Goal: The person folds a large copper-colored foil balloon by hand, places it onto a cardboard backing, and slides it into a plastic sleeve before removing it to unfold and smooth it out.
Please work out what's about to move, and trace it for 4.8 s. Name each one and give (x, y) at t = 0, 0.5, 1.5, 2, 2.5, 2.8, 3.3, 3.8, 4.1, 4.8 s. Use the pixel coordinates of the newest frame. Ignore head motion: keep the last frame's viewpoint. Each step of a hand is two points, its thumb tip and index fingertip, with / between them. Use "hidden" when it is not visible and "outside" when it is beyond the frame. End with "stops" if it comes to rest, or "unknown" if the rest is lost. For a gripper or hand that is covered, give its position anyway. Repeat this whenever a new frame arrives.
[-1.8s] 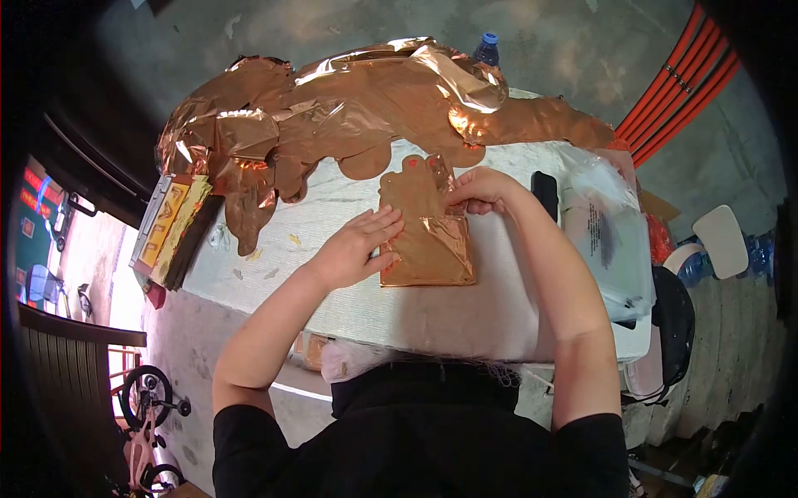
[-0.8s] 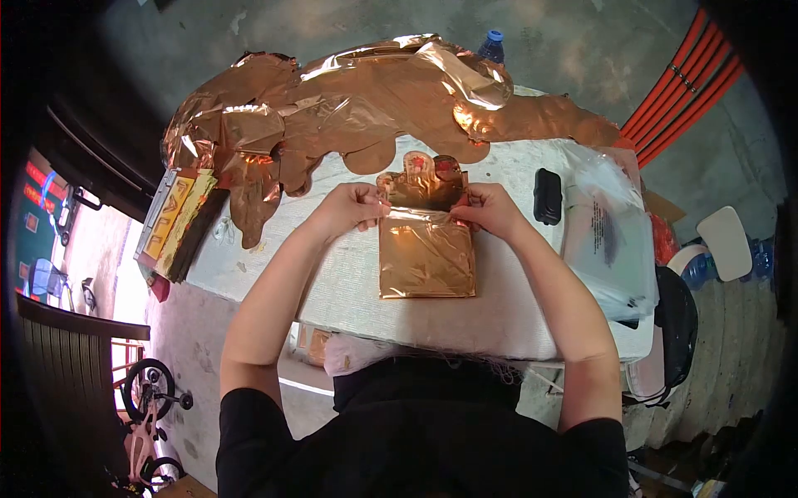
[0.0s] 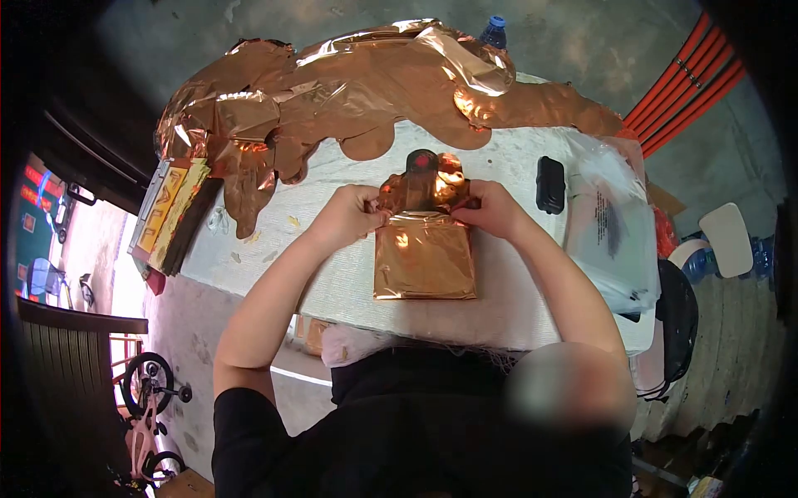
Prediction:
folded copper foil balloon: (425, 237) (427, 254) (428, 255) (414, 257) (415, 257) (415, 256) (416, 256) (417, 256) (420, 256) (420, 263)
left hand: (385, 218)/(378, 220) (381, 226)/(383, 218) (386, 280)/(397, 240) (378, 289)/(391, 242) (357, 231)/(367, 220) (370, 234)/(385, 224) (360, 249)/(381, 232) (393, 269)/(410, 228) (394, 288)/(409, 236) (396, 299)/(406, 251)
right hand: (452, 214)/(459, 209) (463, 231)/(458, 223) (479, 209)/(470, 189) (418, 265)/(424, 213) stops

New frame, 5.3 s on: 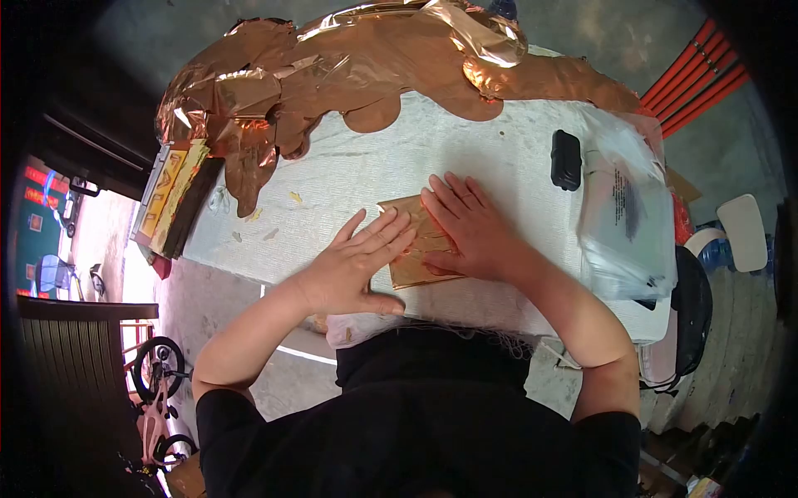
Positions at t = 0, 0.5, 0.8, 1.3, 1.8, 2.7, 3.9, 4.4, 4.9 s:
folded copper foil balloon: (426, 239) (422, 265) (431, 268) (422, 184) (451, 191) (448, 197) (444, 211) (437, 219) (433, 221)
left hand: (397, 311)/(412, 228) (392, 296)/(407, 264) (384, 282)/(404, 262) (384, 217)/(382, 241) (352, 207)/(364, 211) (217, 142)/(206, 123) (376, 154)/(375, 149) (353, 203)/(342, 207) (349, 206)/(340, 209)
right hand: (426, 258)/(427, 190) (430, 288)/(428, 220) (435, 270)/(431, 214) (496, 203)/(473, 178) (479, 211)/(468, 195) (480, 212)/(470, 195) (480, 212)/(476, 204) (466, 225)/(467, 230) (463, 224)/(463, 231)

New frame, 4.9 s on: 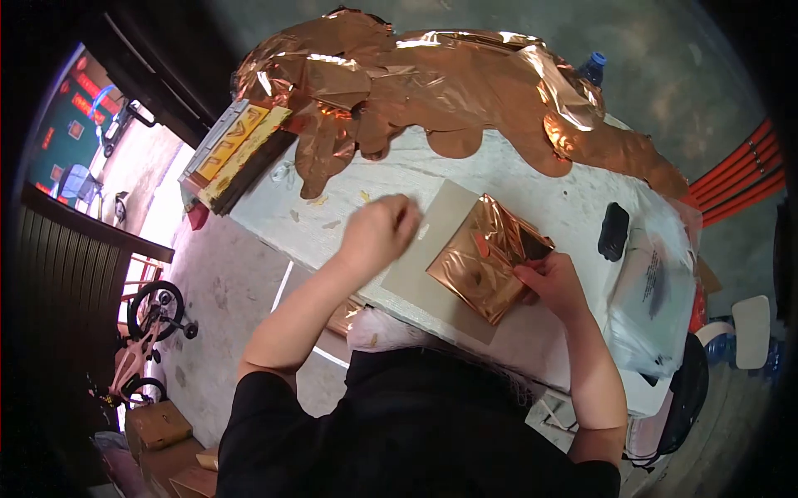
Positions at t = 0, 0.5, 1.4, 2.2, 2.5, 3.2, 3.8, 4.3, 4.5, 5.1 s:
folded copper foil balloon: (489, 258) (491, 256) (537, 233) (532, 236) (486, 265) (498, 276) (495, 273) (495, 275) (504, 278) (550, 295)
cardboard backing sheet: (449, 261) (449, 261) (449, 261) (464, 260) (484, 275) (485, 273) (485, 273) (485, 273) (490, 277) (541, 298)
small white ribbon coil: (282, 172) (280, 175) (445, 216) (466, 250) hidden hidden hidden hidden hidden hidden
left hand: (418, 222)/(408, 222) (279, 175)/(275, 173) (444, 209)/(445, 208) (419, 264)/(430, 242) (433, 294)/(445, 255) (478, 303)/(501, 260) (477, 303)/(497, 250) (467, 309)/(487, 246) (473, 315)/(494, 254) (529, 330)/(546, 272)
right hand: (515, 268)/(513, 274) (515, 268)/(515, 273) (565, 254)/(558, 257) (560, 251)/(553, 252) (516, 268)/(517, 273) (520, 280)/(528, 251) (492, 316)/(531, 247) (511, 339)/(544, 252) (539, 315)/(565, 257) (543, 294)/(567, 259)

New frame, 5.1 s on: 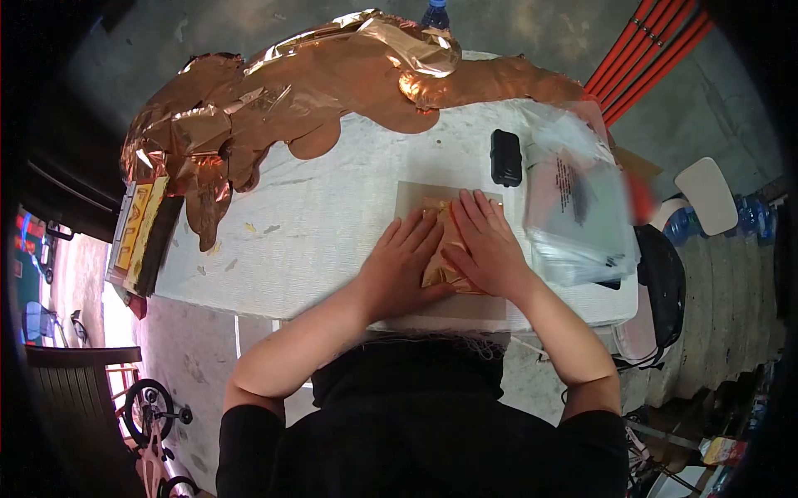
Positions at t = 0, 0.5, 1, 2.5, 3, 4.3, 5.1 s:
folded copper foil balloon: (454, 245) (460, 245) (452, 254) (459, 248) (458, 246) (456, 245) (422, 246)
cardboard backing sheet: (449, 251) (448, 251) (446, 252) (446, 252) (446, 252) (448, 248) (407, 251)
clear plastic sleeve with printed warning: hidden hidden hidden (497, 163) (316, 237) (316, 237) (289, 239)
left hand: (446, 288)/(439, 225) (415, 317)/(437, 261) (526, 245)/(537, 231) (447, 151)/(447, 140) (271, 298)/(270, 258) (411, 224)/(397, 227) (345, 228)/(331, 211)
right hand: (447, 247)/(459, 204) (445, 251)/(460, 202) (443, 255)/(447, 212) (440, 252)/(460, 206) (441, 252)/(457, 201) (443, 253)/(456, 202) (406, 256)/(418, 202)

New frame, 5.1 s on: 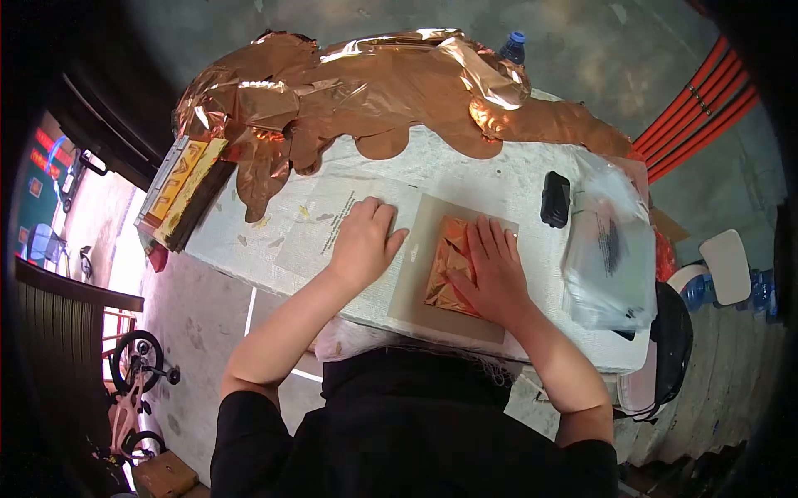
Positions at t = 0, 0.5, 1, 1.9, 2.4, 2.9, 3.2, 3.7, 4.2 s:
folded copper foil balloon: (469, 266) (468, 267) (467, 267) (464, 268) (452, 275) stops
clear plastic sleeve with printed warning: (343, 232) (345, 233) (349, 232) (368, 248) (370, 248) (373, 251) (373, 251) (376, 252) (381, 256)
left hand: (401, 233)/(392, 214) (399, 237)/(392, 225) (398, 234)/(391, 235) (425, 250)/(416, 245) (430, 253)/(420, 249) (428, 262)/(423, 253) (432, 264)/(423, 253) (434, 262)/(434, 247) (420, 264)/(423, 234)

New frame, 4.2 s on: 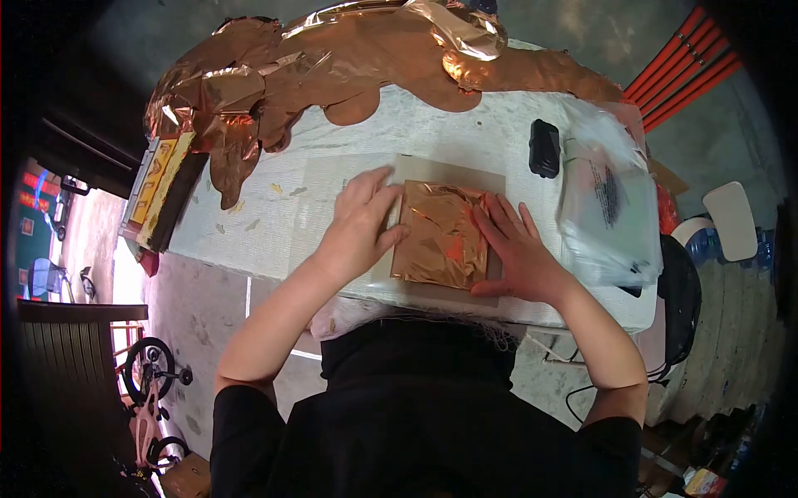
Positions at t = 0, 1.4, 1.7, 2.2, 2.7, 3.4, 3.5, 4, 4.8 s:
folded copper foil balloon: (440, 235) (418, 232) (405, 231) (406, 230) (403, 228) (388, 224) (388, 227) (423, 212) (414, 209)
cardboard backing sheet: (441, 232) (418, 229) (406, 227) (407, 226) (405, 224) (388, 223) (386, 222) (426, 211) (418, 211)
clear plastic sleeve with printed warning: (358, 224) (375, 222) (375, 221) (378, 220) (381, 218) (375, 219) (377, 220) (419, 210) (414, 211)
left hand: (399, 227)/(399, 196) (425, 256)/(426, 193) (428, 258)/(428, 196) unknown
right hand: (472, 292)/(479, 208) (454, 285)/(462, 201) (441, 282)/(448, 198) (448, 282)/(448, 193) (441, 282)/(448, 196) (421, 286)/(432, 201) (425, 286)/(439, 205) (617, 158)/(619, 156) (609, 186)/(618, 185)

